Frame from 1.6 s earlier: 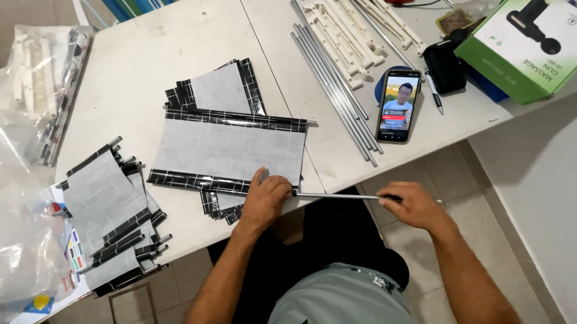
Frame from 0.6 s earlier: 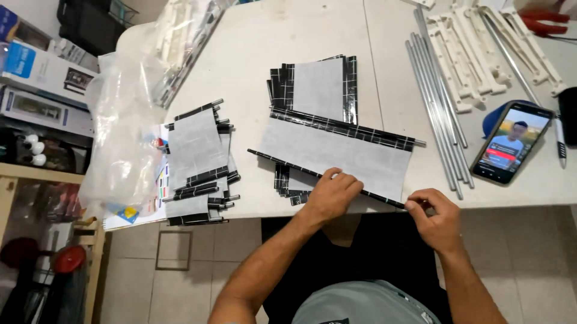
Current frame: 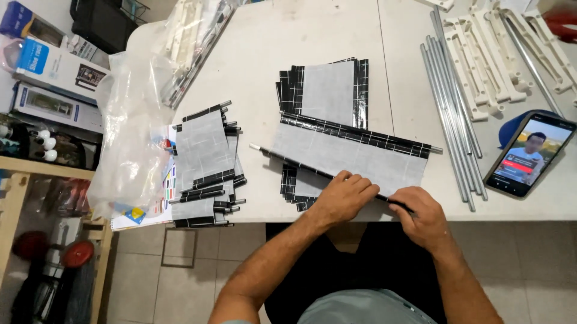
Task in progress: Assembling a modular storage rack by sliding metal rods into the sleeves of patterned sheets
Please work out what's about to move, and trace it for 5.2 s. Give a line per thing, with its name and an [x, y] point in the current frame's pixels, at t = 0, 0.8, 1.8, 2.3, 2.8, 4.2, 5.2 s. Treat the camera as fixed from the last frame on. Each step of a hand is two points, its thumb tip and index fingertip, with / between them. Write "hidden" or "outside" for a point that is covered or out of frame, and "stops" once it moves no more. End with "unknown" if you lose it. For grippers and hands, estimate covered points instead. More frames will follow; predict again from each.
black patterned sheet with grey backing: [348, 160] [302, 30] [276, 31] [270, 43] stops
black patterned sheet with grey backing: [326, 95] [326, 95] [326, 95] [346, 123] [341, 136] [372, 156] [372, 153]
left hand: [372, 194]/[372, 190] [260, 25]/[269, 13] [277, 33]/[274, 17] [312, 144]/[289, 135] [308, 145]/[288, 129] [426, 165]/[434, 147] [421, 162]/[435, 150]
right hand: [387, 204]/[390, 199] [404, 188]/[414, 175] [404, 188]/[412, 182] [403, 184]/[410, 176] [451, 135]/[457, 124] [546, 283]/[545, 270] [538, 277]/[538, 265]

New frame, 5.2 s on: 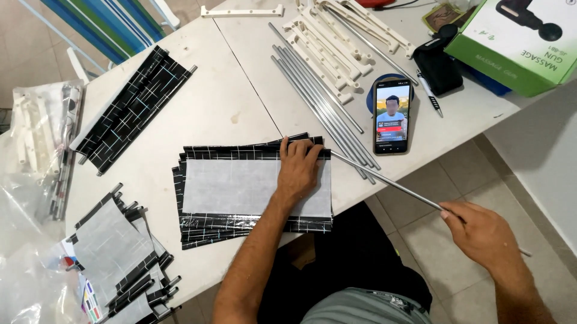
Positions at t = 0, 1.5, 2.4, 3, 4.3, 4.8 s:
black patterned sheet with grey backing: [255, 187] [250, 203] [224, 184] [223, 187] [224, 194] [220, 193]
silver metal rod: [427, 202] [337, 184] [302, 143] stops
silver metal rod: hidden hidden [320, 104] [349, 122] [363, 220] [320, 220]
left hand: [316, 162]/[321, 147] [332, 187]/[327, 186] [293, 218]/[292, 204] [291, 223]/[287, 209] [289, 230]/[285, 216] [264, 223]/[267, 217]
right hand: [443, 215]/[441, 204] [338, 183]/[338, 183] [348, 164]/[356, 163] [366, 170]/[352, 171] [377, 226]/[369, 215] [343, 233]/[332, 216]

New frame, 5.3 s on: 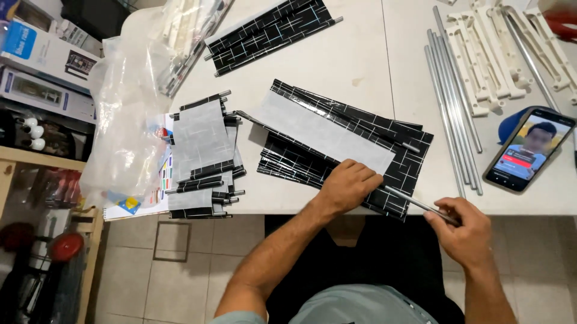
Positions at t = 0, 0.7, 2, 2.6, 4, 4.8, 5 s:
black patterned sheet with grey backing: [323, 140] [349, 155] [253, 29] [259, 33] stops
glossy black patterned sheet: [401, 167] [401, 167] [401, 167] [341, 150] stops
silver metal rod: [409, 147] [433, 145] hidden hidden hidden hidden hidden
silver metal rod: [417, 202] [418, 191] hidden hidden hidden hidden hidden
silver metal rod: hidden hidden hidden hidden [458, 106] [470, 105] [490, 126]
silver metal rod: hidden hidden hidden hidden [470, 105] [490, 93] [520, 119]
left hand: [370, 180]/[374, 182] [356, 177]/[361, 177] outside [370, 199]/[372, 182] [380, 212]/[382, 197] [381, 209]/[380, 200] [385, 214]/[379, 197]
right hand: [431, 213]/[437, 205] [406, 199]/[414, 188] [400, 193]/[410, 193] [517, 180]/[523, 169] [439, 169]/[453, 167] [472, 194]/[467, 187] [499, 221]/[486, 212]

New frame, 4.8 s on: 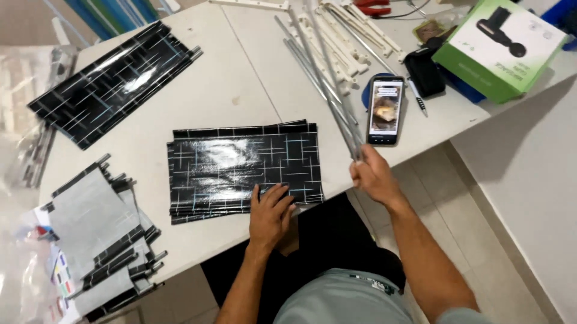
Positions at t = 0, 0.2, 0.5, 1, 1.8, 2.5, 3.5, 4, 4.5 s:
glossy black patterned sheet: [246, 169] [247, 169] [244, 170] [252, 169] [248, 168] [258, 157] [241, 167] stops
silver metal rod: [325, 90] [346, 102] [358, 177] [379, 217] [344, 197] [341, 200] [290, 232] stops
silver metal rod: [334, 76] [362, 90] [367, 158] [390, 203] [316, 181] [310, 183] [334, 160] [383, 198] [384, 193]
left hand: [297, 206]/[294, 197] [302, 209]/[292, 195] [319, 206]/[313, 192] [317, 203]/[315, 192] [311, 204]/[312, 194] [309, 202]/[313, 194] [293, 212]/[283, 209] [306, 163]/[310, 153] [306, 163]/[307, 155]
right hand: [358, 161]/[353, 157] [383, 174]/[374, 171] [414, 212]/[410, 209] [435, 243]/[433, 239] [372, 202]/[369, 192] [360, 206]/[358, 198] [382, 190]/[380, 188] [436, 220]/[435, 213] [436, 215]/[435, 209]

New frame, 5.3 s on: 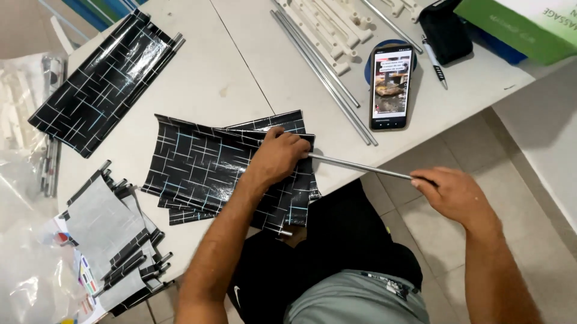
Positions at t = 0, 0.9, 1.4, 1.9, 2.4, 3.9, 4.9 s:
glossy black patterned sheet: [227, 176] [256, 179] [259, 176] [256, 174] [264, 170] [101, 91] [101, 91]
glossy black patterned sheet: [279, 124] [279, 124] [279, 124] [279, 124] [279, 124] [234, 180] [218, 198]
silver metal rod: [285, 233] [322, 240] [348, 233] [347, 224] hidden hidden hidden
silver metal rod: [370, 168] [370, 169] [358, 162] hidden hidden hidden hidden
silver metal rod: hidden hidden hidden hidden hidden [323, 81] [384, 80]
silver metal rod: hidden hidden hidden hidden hidden [331, 79] [412, 73]
left hand: [305, 153]/[306, 148] [284, 159]/[279, 152] [302, 154]/[294, 150] [295, 155]/[290, 150] [187, 159]/[196, 151] [282, 230]/[284, 207] [275, 226]/[280, 206]
right hand: [416, 183]/[412, 174] [391, 176]/[382, 164] [336, 165]/[345, 145] [330, 159]/[330, 149] [343, 157]/[351, 133] [333, 154]/[333, 141] [395, 144]/[397, 140]

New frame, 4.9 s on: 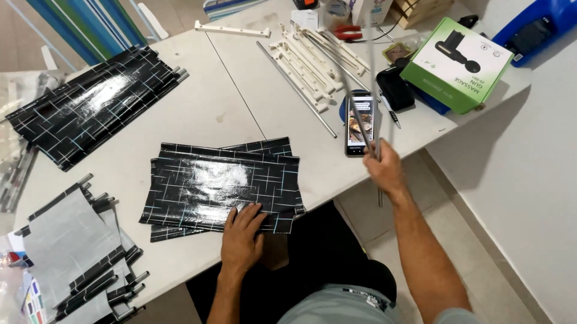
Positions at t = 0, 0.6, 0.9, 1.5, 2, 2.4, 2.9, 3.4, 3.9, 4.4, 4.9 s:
glossy black patterned sheet: [222, 187] [224, 188] [218, 193] [220, 186] [219, 190] [218, 191] [219, 189] [226, 186] [224, 182] [238, 182] [228, 193]
silver metal rod: [355, 108] [393, 64] [396, 124] [347, 215] [356, 221] [355, 222] [343, 215] [316, 213] [328, 208] [305, 214] [289, 246]
silver metal rod: [374, 103] [422, 64] [403, 119] [363, 203] [374, 212] [374, 210] [368, 205] [299, 194] [317, 191] [267, 204] [329, 170]
left hand: [260, 235]/[266, 214] [271, 235]/[268, 214] [275, 229]/[267, 208] [277, 217]/[276, 210] [276, 219]/[275, 211] [277, 220]/[274, 210] [278, 223]/[278, 214] [297, 219]/[291, 212] [268, 213]/[272, 208] [285, 219]/[286, 209] [281, 203]/[275, 198]
right hand: [365, 159]/[366, 156] [394, 96]/[403, 100] [402, 165]/[401, 170] [400, 229]/[411, 239] [411, 234]/[414, 235] [411, 234]/[415, 236] [393, 215]/[395, 210] [329, 213]/[332, 210] [359, 209]/[359, 212] [313, 219]/[311, 215] [368, 199]/[365, 191]

